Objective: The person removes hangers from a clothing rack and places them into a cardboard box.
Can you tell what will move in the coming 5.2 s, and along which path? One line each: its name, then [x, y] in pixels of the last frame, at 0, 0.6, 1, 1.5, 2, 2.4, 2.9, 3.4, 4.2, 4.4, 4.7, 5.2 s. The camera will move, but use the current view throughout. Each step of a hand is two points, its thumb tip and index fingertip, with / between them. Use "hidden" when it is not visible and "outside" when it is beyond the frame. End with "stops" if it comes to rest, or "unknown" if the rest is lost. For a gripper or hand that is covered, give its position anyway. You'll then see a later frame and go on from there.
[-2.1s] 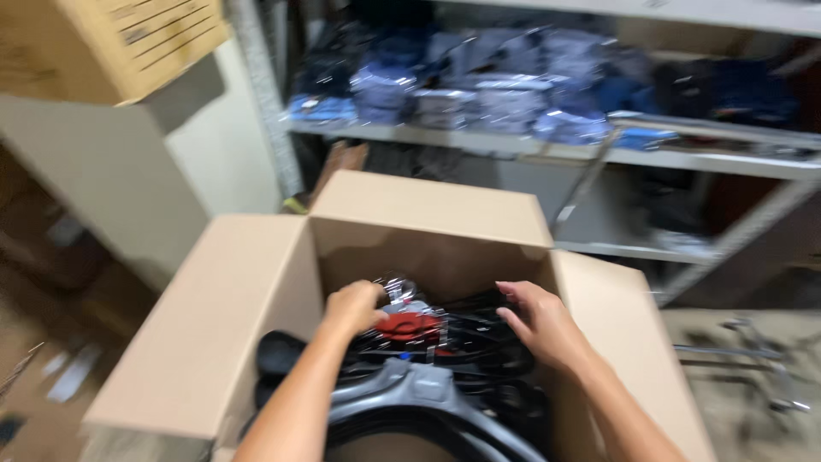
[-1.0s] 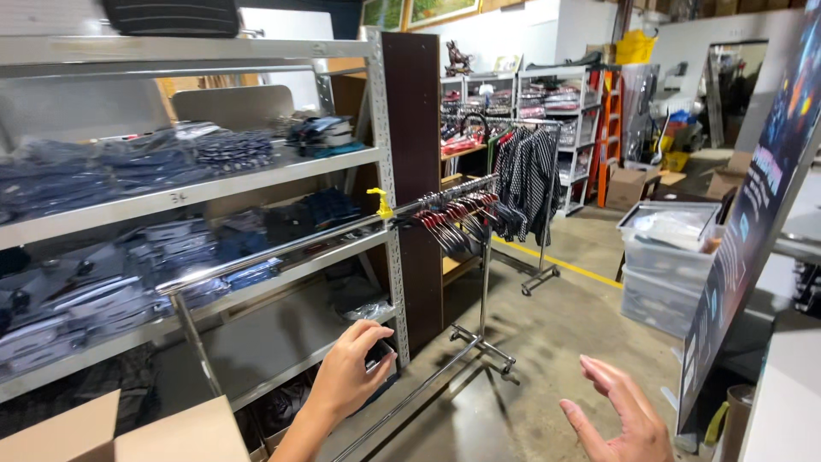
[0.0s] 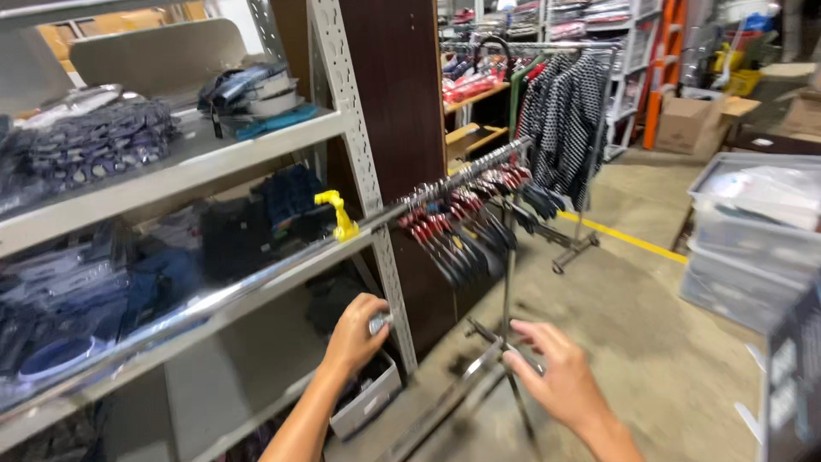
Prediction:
dark red wood and wire hanger: hidden [411, 236] [417, 245] [412, 252] [437, 253] [468, 263] [365, 339] outside hidden hidden outside outside
left hand: [383, 325]/[389, 312] [385, 268]/[383, 255] [395, 244]/[399, 237] [394, 255]/[394, 246] [415, 253]/[419, 241] [431, 256]/[436, 244] [310, 377]/[318, 359] unknown
right hand: [508, 357]/[511, 327] [444, 290]/[445, 272] [437, 285]/[437, 269] [440, 280]/[438, 272] [475, 284]/[473, 273] [522, 298]/[515, 286] [406, 343]/[395, 329] outside outside outside outside outside

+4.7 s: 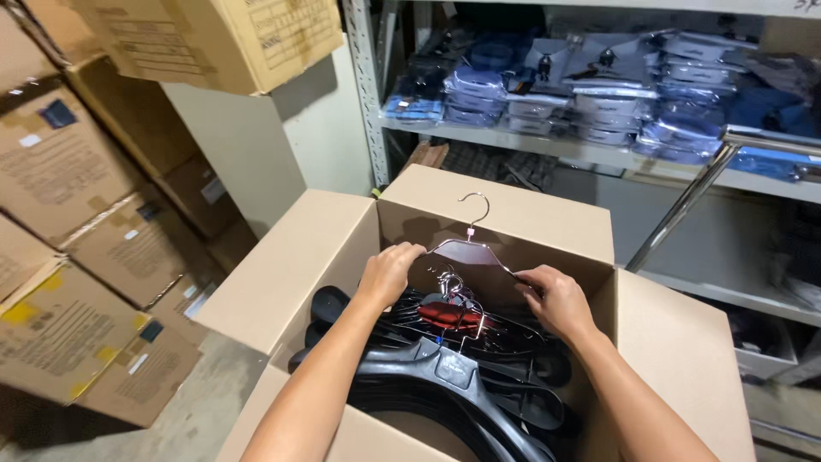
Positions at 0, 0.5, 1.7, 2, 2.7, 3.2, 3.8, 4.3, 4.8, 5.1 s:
dark red wood and wire hanger: [467, 253] [456, 292] [457, 314] [450, 318] hidden hidden hidden hidden hidden hidden
left hand: [406, 263]/[422, 258] [403, 300]/[418, 293] [414, 330]/[417, 309] [448, 291]/[455, 272] outside outside outside outside outside outside
right hand: [522, 294]/[517, 279] [507, 328]/[507, 318] [514, 330]/[513, 320] [611, 374]/[616, 348] unknown

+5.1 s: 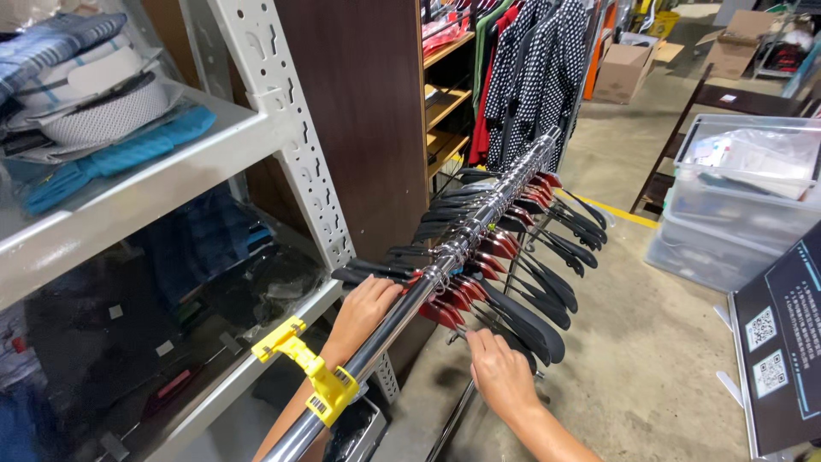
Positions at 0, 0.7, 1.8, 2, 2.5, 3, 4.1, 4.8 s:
red wood and wire hanger: [440, 313] [437, 335] hidden hidden hidden hidden hidden hidden
left hand: [390, 300]/[400, 287] [390, 321]/[390, 313] unknown
right hand: [480, 363]/[472, 336] [483, 386]/[471, 361] outside unknown

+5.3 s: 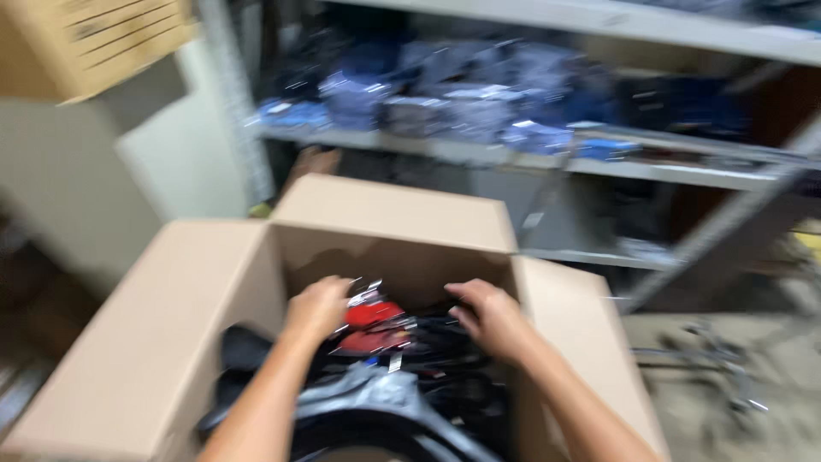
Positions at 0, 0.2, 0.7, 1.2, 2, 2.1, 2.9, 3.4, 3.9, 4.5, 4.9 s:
left hand: [344, 302]/[348, 289] [386, 286]/[392, 262] outside outside outside outside outside outside outside outside outside
right hand: [455, 312]/[449, 292] [556, 355]/[556, 321] outside outside outside outside outside outside outside outside outside

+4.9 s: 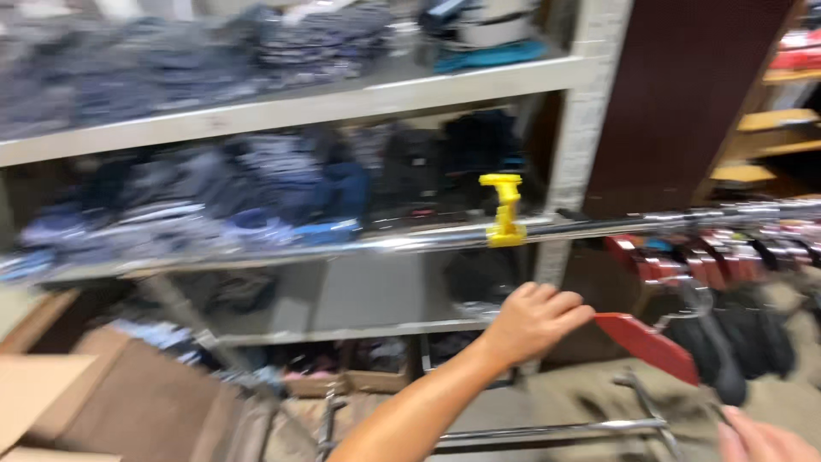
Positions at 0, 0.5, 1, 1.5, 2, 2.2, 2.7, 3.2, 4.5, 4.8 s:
red wood and wire hanger: [645, 346] [473, 360] outside outside outside outside outside outside outside outside
left hand: [576, 309]/[586, 312] [343, 416]/[362, 409] outside outside outside outside outside outside outside outside
right hand: [729, 424]/[730, 406] [547, 370]/[544, 350] outside outside outside outside outside outside outside outside

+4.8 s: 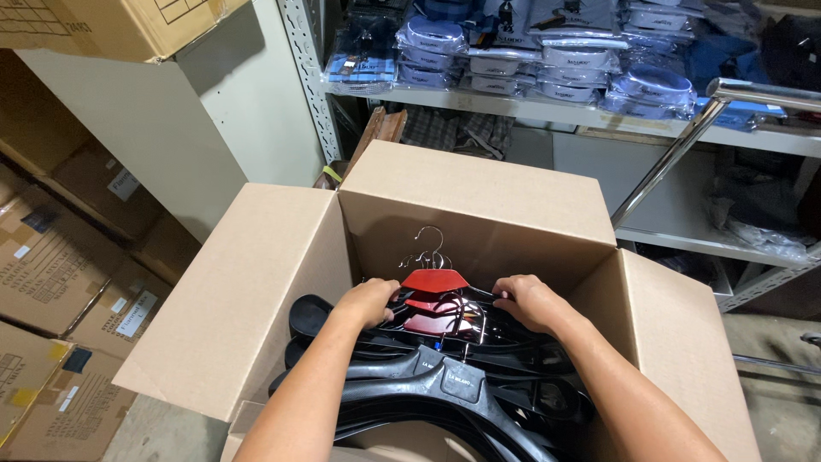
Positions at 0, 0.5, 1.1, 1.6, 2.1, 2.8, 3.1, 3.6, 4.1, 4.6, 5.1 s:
red wood and wire hanger: [435, 280] [434, 281] [431, 282] [429, 290] [426, 294] [445, 345] hidden hidden hidden hidden hidden
left hand: [389, 316]/[393, 303] [375, 322]/[389, 296] [396, 312]/[384, 293] [387, 321]/[377, 311] [377, 320]/[375, 310] [512, 284]/[514, 216] outside outside outside outside outside
right hand: [497, 302]/[498, 300] [496, 305]/[495, 301] [491, 304]/[488, 301] [505, 319]/[503, 309] [503, 321]/[502, 311] outside unknown

